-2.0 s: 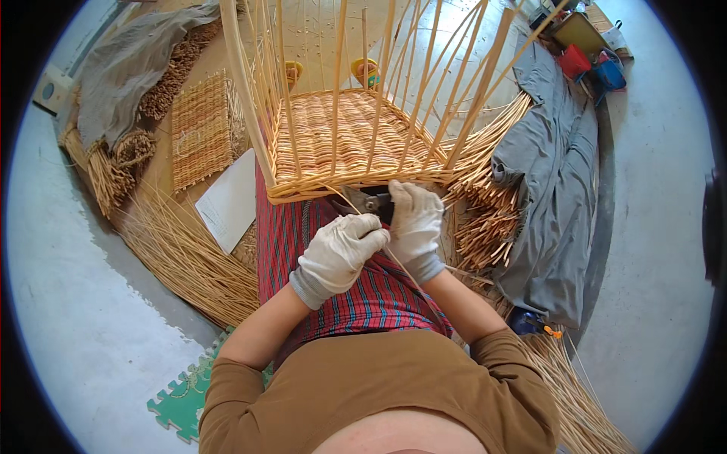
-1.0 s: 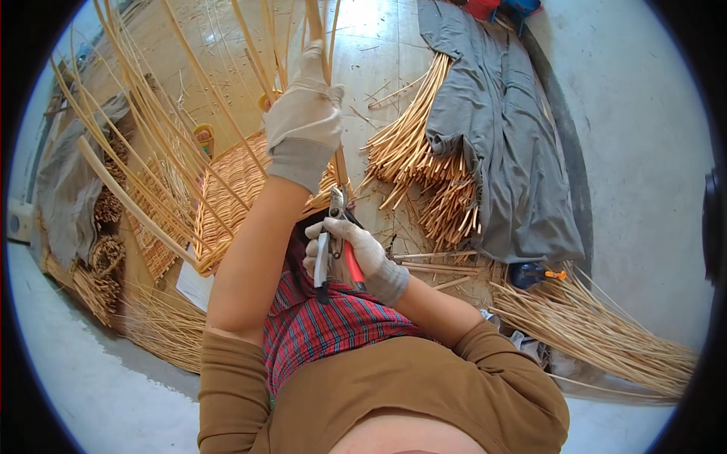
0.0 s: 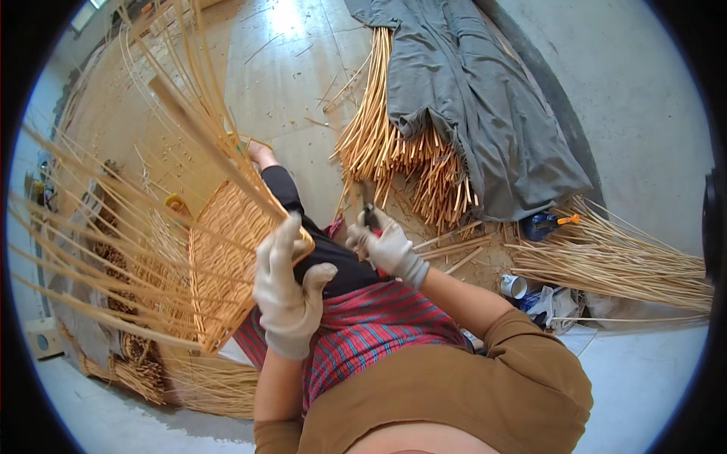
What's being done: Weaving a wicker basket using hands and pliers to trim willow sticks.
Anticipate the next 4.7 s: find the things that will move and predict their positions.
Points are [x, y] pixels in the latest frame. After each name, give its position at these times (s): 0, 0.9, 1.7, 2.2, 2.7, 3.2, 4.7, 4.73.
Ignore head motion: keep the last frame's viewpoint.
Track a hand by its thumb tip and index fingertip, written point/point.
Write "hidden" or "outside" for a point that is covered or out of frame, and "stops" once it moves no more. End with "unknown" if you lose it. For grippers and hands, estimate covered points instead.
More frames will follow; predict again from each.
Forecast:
unfinished wicker basket: [233, 255] [230, 243] [231, 258] [235, 244] [213, 266] [221, 267] [232, 207] [233, 206]
red-handled cutting pliers: [370, 221] [405, 248] hidden hidden hidden [448, 280] stops
left hand: [320, 259]/[306, 235] [282, 274]/[271, 248] [218, 373]/[210, 370] [223, 369]/[214, 362] [224, 374]/[216, 368] [200, 375]/[191, 369] [214, 271]/[198, 259] [221, 265]/[206, 253]
right hand: [352, 227]/[357, 228] [393, 266]/[397, 246] [295, 163]/[301, 142] [303, 265]/[305, 256] [324, 134]/[325, 119] [268, 192]/[274, 177] [286, 157]/[292, 145] [292, 158]/[299, 142]

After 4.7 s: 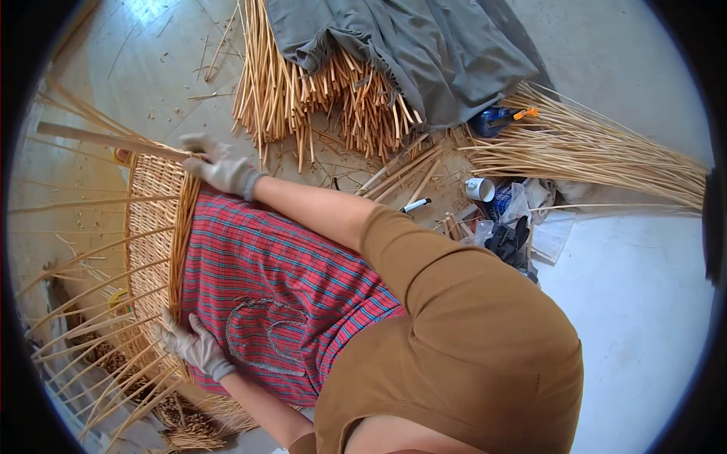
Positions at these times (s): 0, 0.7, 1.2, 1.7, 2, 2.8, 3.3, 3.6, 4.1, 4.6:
bunch of willow sticks: hidden hidden hidden hidden hidden [287, 72] [285, 70] [256, 95] [199, 264] outside
grey cover cloth: [420, 51] [420, 51] [420, 51] [420, 51] [420, 51] [420, 51] [420, 51] [420, 51] [420, 51] [409, 3]
left hand: [185, 317]/[165, 314] [214, 283]/[220, 284] [206, 299]/[191, 291] [200, 312]/[170, 314] [199, 308]/[169, 314] [204, 297]/[171, 303] [201, 303]/[167, 304] [198, 302]/[165, 304] [265, 365]/[268, 353] [186, 443]/[177, 418]
right hand: [187, 166]/[186, 141] [316, 155]/[319, 150] [279, 116]/[292, 105] [294, 104]/[289, 112] [296, 125]/[299, 127] [294, 100]/[290, 108] [283, 92]/[274, 95] [279, 152]/[273, 154] [332, 408]/[320, 407] [321, 1]/outside

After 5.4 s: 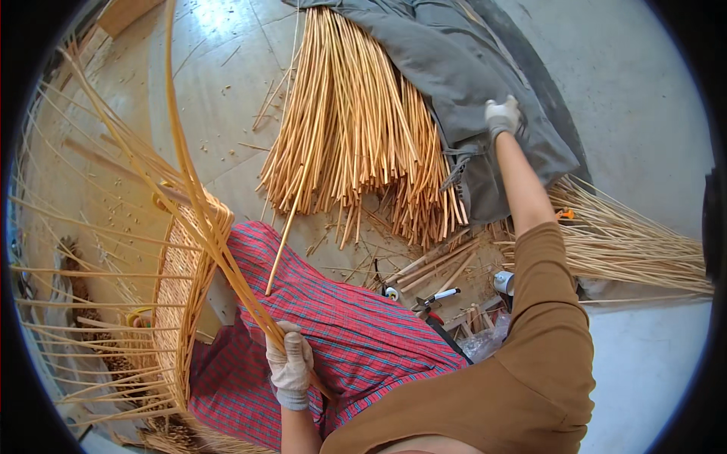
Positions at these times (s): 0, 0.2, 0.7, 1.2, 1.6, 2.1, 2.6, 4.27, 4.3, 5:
bunch of willow sticks: [214, 238] [228, 233] [209, 248] [291, 274] [243, 227] [232, 239] [272, 266] [234, 214] [234, 217] [230, 235]
grey cover cloth: [477, 91] [483, 105] stops
left hand: [293, 332]/[294, 328] [296, 332]/[297, 327] [294, 337]/[296, 331] [321, 325]/[323, 317] [323, 310]/[318, 299] [313, 320]/[307, 307] [311, 325]/[311, 309] [312, 325]/[308, 313] [312, 326]/[307, 314] [306, 331]/[305, 318]
right hand: [494, 100]/[509, 98] [411, 124]/[406, 118] [372, 124]/[381, 119] [373, 143]/[381, 142] [367, 127]/[372, 129] [360, 141]/[362, 146] [361, 155]/[362, 160] [358, 155]/[376, 138] [356, 154]/[376, 138] [359, 147]/[373, 137]

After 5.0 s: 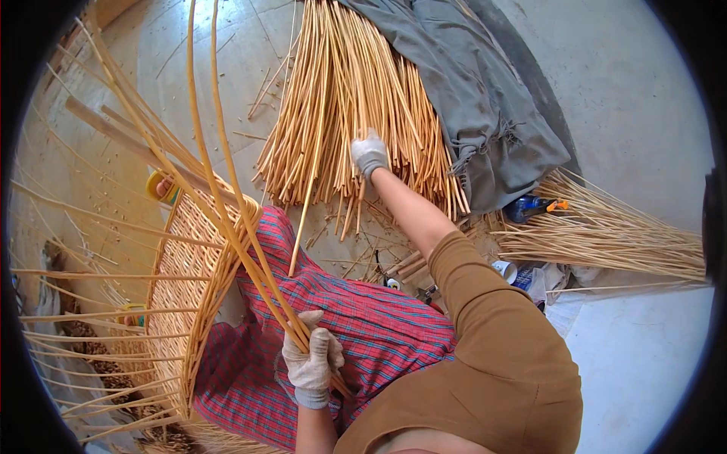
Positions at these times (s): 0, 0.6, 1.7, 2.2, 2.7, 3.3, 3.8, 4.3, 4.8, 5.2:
bunch of willow sticks: [233, 227] [244, 232] [260, 309] [267, 274] [266, 256] [261, 247] [259, 243] [261, 248] stops
single willow stick: [314, 170] [314, 170] [314, 170] [314, 170] [314, 170] [305, 154] hidden hidden hidden hidden
left hand: [320, 328]/[316, 314] [321, 325]/[320, 314] [296, 403]/[297, 358] [301, 350]/[299, 322] [310, 346]/[305, 319] [311, 356]/[304, 324] [311, 359]/[304, 324] [310, 359]/[305, 324] [311, 365]/[307, 327] [309, 365]/[307, 328]
right hand: [359, 137]/[372, 127] [365, 143]/[375, 133] [306, 451]/[304, 436] [382, 278]/[384, 272] [304, 211]/[296, 182] [291, 190]/[295, 184] [300, 193]/[301, 189] [307, 173]/[304, 172] [305, 169]/[306, 167] [310, 170]/[312, 164]

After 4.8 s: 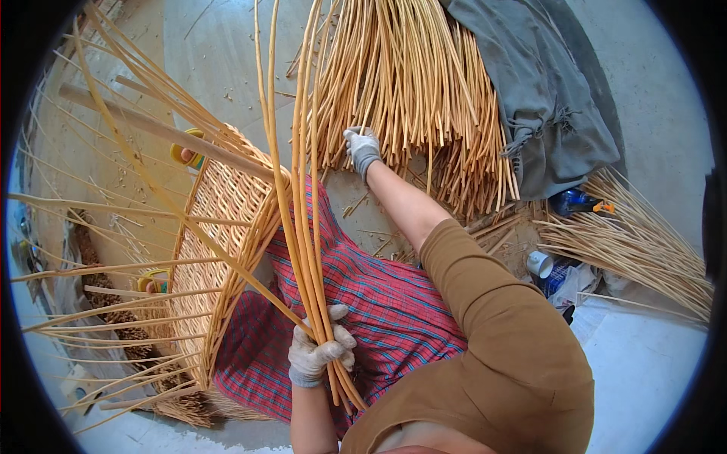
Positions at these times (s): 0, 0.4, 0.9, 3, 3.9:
bunch of willow sticks: [300, 221] [299, 222] [300, 221] [342, 268] [317, 274]
left hand: [340, 352]/[340, 309] [338, 352]/[340, 310] [338, 352]/[341, 310] [379, 326]/[363, 290] [387, 331]/[368, 304]
right hand: [348, 133]/[348, 131] [353, 133]/[356, 128] [344, 138]/[347, 132] [385, 328]/[377, 339] outside

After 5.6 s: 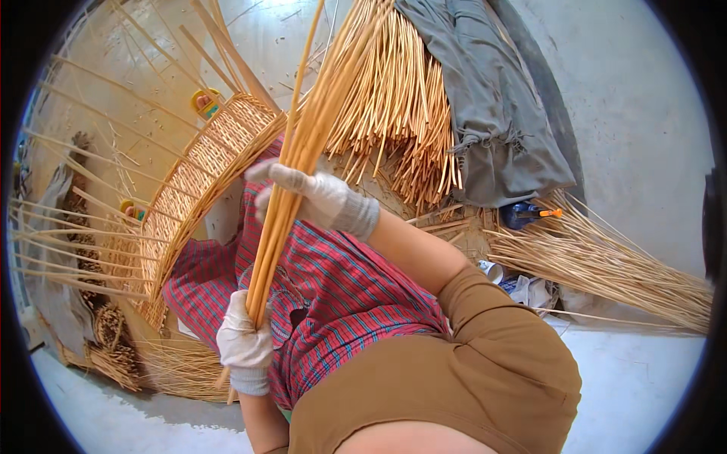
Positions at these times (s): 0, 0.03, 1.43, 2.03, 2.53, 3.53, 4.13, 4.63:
bunch of willow sticks: [301, 153] [301, 158] [278, 169] [286, 166] [297, 157] [284, 147] [273, 151] [292, 156]
left hand: [267, 309]/[254, 300] [270, 306]/[258, 298] [298, 262]/[285, 256] [303, 260]/[290, 253] [321, 242]/[308, 239] [322, 237]/[310, 223] [313, 233]/[301, 221] [329, 224]/[303, 210]
right hand: [276, 177]/[260, 189] [281, 177]/[268, 190] [347, 180]/[360, 174] [356, 159]/[358, 160] [377, 148]/[376, 153] [359, 147]/[359, 152] [359, 139]/[348, 138] unknown

